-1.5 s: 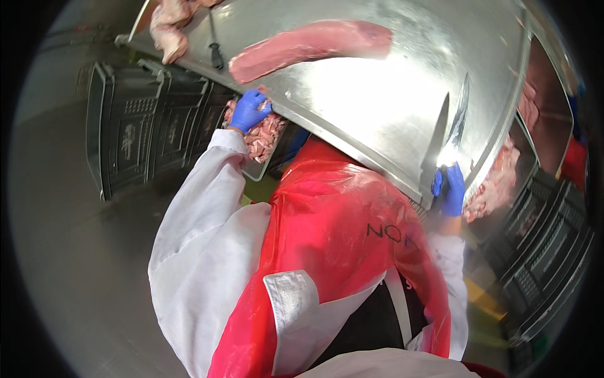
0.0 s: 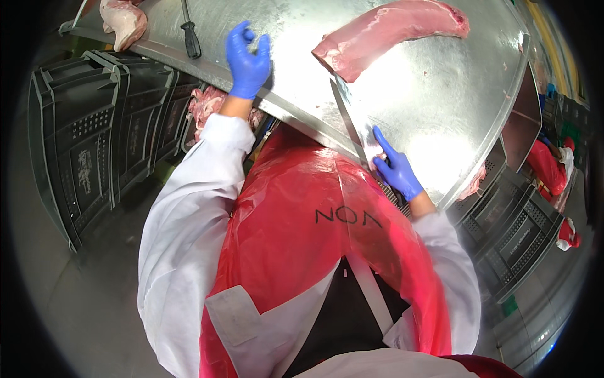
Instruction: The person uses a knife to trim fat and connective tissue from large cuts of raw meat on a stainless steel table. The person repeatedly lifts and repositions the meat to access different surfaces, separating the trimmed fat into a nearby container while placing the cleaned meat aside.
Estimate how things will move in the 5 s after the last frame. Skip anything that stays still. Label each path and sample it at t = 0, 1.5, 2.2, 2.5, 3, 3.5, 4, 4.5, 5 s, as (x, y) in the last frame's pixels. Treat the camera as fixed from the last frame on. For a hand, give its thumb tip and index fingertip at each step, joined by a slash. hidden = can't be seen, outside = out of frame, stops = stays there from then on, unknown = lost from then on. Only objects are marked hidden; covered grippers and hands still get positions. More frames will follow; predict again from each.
large knife with black handle: (359, 130) (363, 99) (429, 79) (456, 26) (454, 42) (440, 33) (446, 61) (440, 57) (409, 81)
long trimmed pork loin: (387, 26) (387, 26) (387, 26) (394, 41) (417, 78) (417, 78) (413, 73) stops
left hand: (273, 39)/(255, 25) (329, 53)/(324, 55) (258, 85)/(247, 71) (377, 59)/(368, 44) (430, 27)/(420, 27) (426, 20)/(422, 21) (429, 13)/(423, 14) (441, 9)/(436, 11) outside
right hand: (379, 153)/(381, 122) (371, 108)/(365, 80) (428, 91)/(438, 66) (447, 24)/(462, 15) (446, 45)/(464, 40) (438, 37)/(446, 26) (443, 54)/(446, 36) (433, 52)/(434, 35) (414, 90)/(417, 61)

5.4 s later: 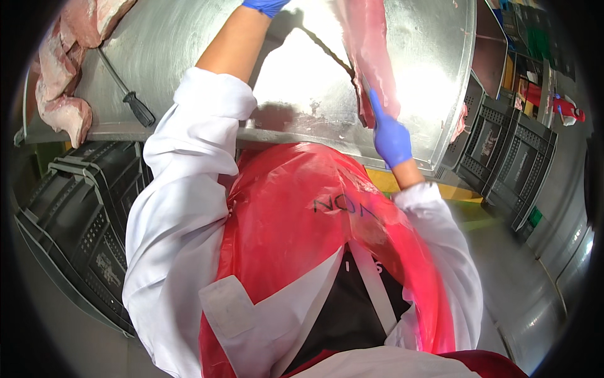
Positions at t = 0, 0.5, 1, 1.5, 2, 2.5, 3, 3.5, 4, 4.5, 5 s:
large knife with black handle: (370, 99) (385, 149) (383, 139) (392, 100) (392, 59) (419, 77) (409, 44) (351, 98) (415, 125) (431, 150) (415, 91)
long trimmed pork loin: (368, 43) (368, 43) (368, 43) (368, 43) (360, 29) (352, 54) (339, 47) hidden hidden hidden hidden
half pork loin, tapered piece: hidden hidden hidden hidden hidden hidden hidden (299, 39) (523, 68) hidden hidden
half pork loin, blunt piece: hidden hidden hidden hidden hidden hidden hidden (397, 51) (397, 51) (386, 60) (562, 74)
long thin strip of fat and sinew: (335, 24) (320, 96) (334, 125) (183, 194) hidden hidden hidden hidden hidden hidden hidden
left hand: outside (230, 52)/(222, 38) (223, 108)/(220, 101) (143, 218)/(142, 218) (310, 7)/outside (321, 0)/outside (302, 57)/(307, 44) (301, 51)/(288, 29) (505, 27)/(498, 12) (388, 58)/(379, 39) (476, 12)/outside
right hand: (378, 120)/(373, 88) (398, 176)/(395, 155) (393, 151)/(387, 126) (397, 121)/(402, 101) (388, 66)/(395, 66) (411, 87)/(416, 85) (397, 57)/(402, 54) (355, 115)/(360, 111) (412, 140)/(414, 139) (423, 162)/(424, 163) (409, 102)/(411, 101)

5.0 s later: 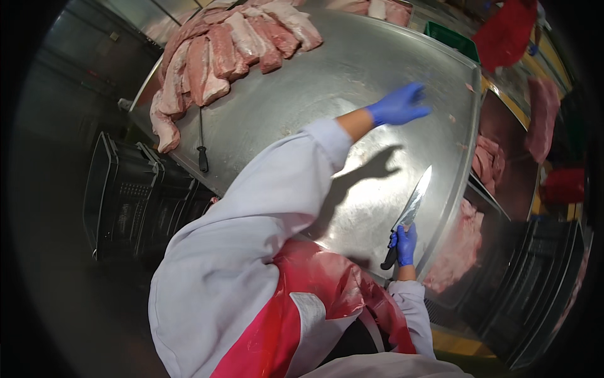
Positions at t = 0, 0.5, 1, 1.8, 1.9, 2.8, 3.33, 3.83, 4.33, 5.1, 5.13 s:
large knife with black handle: (407, 215) (395, 203) (402, 213) (394, 195) (377, 188) (372, 198) (339, 154) (326, 171) (352, 172) (321, 151) (321, 157)
pork loin with fat layer: (260, 43) (257, 44) (261, 50) (275, 159) (276, 166) (294, 169) (283, 168) (288, 168) (297, 165) (282, 169) (281, 169)
left hand: (425, 111)/(419, 84) (277, 66)/(258, 60) (262, 67)/(266, 69) (273, 167)/(273, 157) (283, 148)/(274, 137) (322, 130)/(322, 129) (286, 159)/(284, 146) (284, 166)/(283, 154) (323, 129)/(315, 127) (308, 123)/(306, 123) (305, 122)/(303, 123)
right hand: (398, 226)/(401, 226) (388, 213)/(390, 212) (394, 222)/(395, 221) (382, 202)/(384, 202) (368, 197)/(372, 196) (361, 205)/(364, 206) (336, 153)/(353, 133) (325, 182)/(335, 160) (347, 177)/(366, 157) (328, 156)/(320, 134) (333, 163)/(324, 142)

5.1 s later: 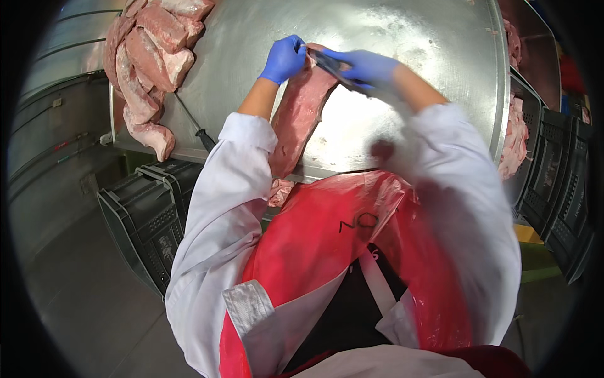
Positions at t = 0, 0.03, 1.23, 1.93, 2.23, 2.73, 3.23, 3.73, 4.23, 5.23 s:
large knife with black handle: (340, 72) (343, 79) (326, 112) (294, 131) (287, 142) (304, 175) (362, 138) (406, 138) (421, 132) (406, 71)
pork loin with fat layer: (300, 111) (298, 111) (285, 115) stops
honing steel with black handle: (195, 124) (195, 124) (195, 124) (195, 124) (195, 124) (195, 124) (195, 124) (184, 128) (365, 114) (391, 147)
long pink strip of meat trimming: hidden hidden (266, 78) (240, 115) (218, 153) (194, 193) (224, 207) hidden hidden hidden
left hand: (306, 45)/(303, 46) (303, 45)/(300, 47) (251, 33)/(253, 37) (194, 60)/(196, 58) (142, 109)/(143, 97) (86, 227)/(84, 224) (172, 178)/(163, 179) (207, 128)/(206, 131) (351, 140)/(353, 132) (378, 170)/(376, 176)
right hand: (352, 76)/(329, 52) (362, 82)/(337, 60) (341, 112)/(314, 93) (309, 140)/(285, 122) (303, 148)/(282, 131) (313, 172)/(288, 161) (379, 159)/(369, 126) (408, 158)/(410, 143) (421, 152)/(431, 119) (401, 94)/(404, 64)

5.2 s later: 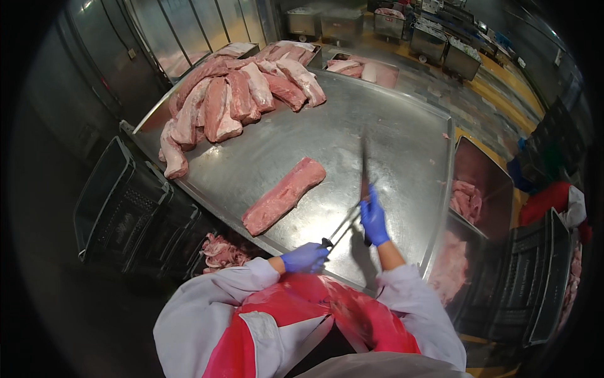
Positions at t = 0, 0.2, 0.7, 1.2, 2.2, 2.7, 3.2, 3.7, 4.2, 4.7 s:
large knife with black handle: (365, 189) (321, 212) (357, 197) (323, 235) (387, 272) (409, 271) (392, 239) (364, 230) (346, 214) (326, 237)
pork loin with fat layer: (284, 196) (284, 196) (284, 196) (284, 196) (316, 193) (323, 207) (325, 200) stops
honing steel with black handle: (342, 227) (340, 200) (316, 207) (265, 198) (238, 167) stops
left hand: (327, 253)/(324, 259) (322, 242)/(319, 250) (279, 229)/(277, 222) (261, 207)/(263, 204) (303, 186)/(312, 184) (349, 234)/(351, 229) (355, 209)/(356, 205) (361, 202)/(357, 199) (361, 186)/(360, 187) (355, 163)/(355, 164)
right hand: (358, 203)/(365, 185) (351, 234)/(344, 215) (359, 224)/(361, 225) (329, 241)/(326, 247) (384, 282)/(380, 283) (407, 278)/(402, 280) (385, 245)/(387, 241) (365, 231)/(369, 213) (345, 222)/(353, 207) (326, 237)/(333, 219)

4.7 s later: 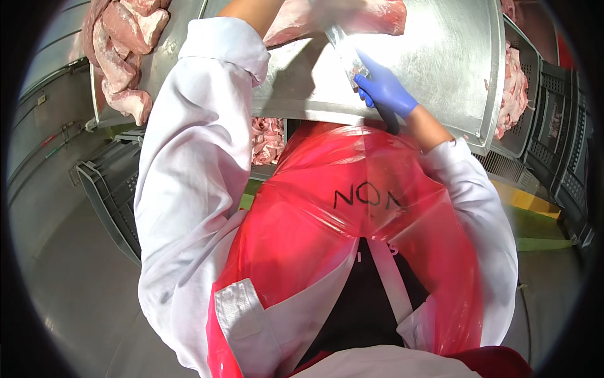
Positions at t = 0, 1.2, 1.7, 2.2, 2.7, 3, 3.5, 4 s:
large knife with black handle: (354, 66) (258, 47) (406, 22) (379, 49) (415, 98) (419, 29) (381, 11) (370, 16)
pork loin with fat layer: (330, 17) (330, 17) (330, 17) (327, 14) (333, 38) (353, 21) (349, 20) (344, 25)
long strip of fatty meat trimming: (321, 9) hidden (191, 131) hidden hidden hidden hidden hidden
right hand: (353, 67)/(352, 38) (260, 59)/(255, 32) (400, 34)/(413, 11) (379, 54)/(397, 30) (413, 104)/(426, 76) (405, 26)/(413, 8) (372, 12)/(368, 2) (368, 21)/(362, 1)

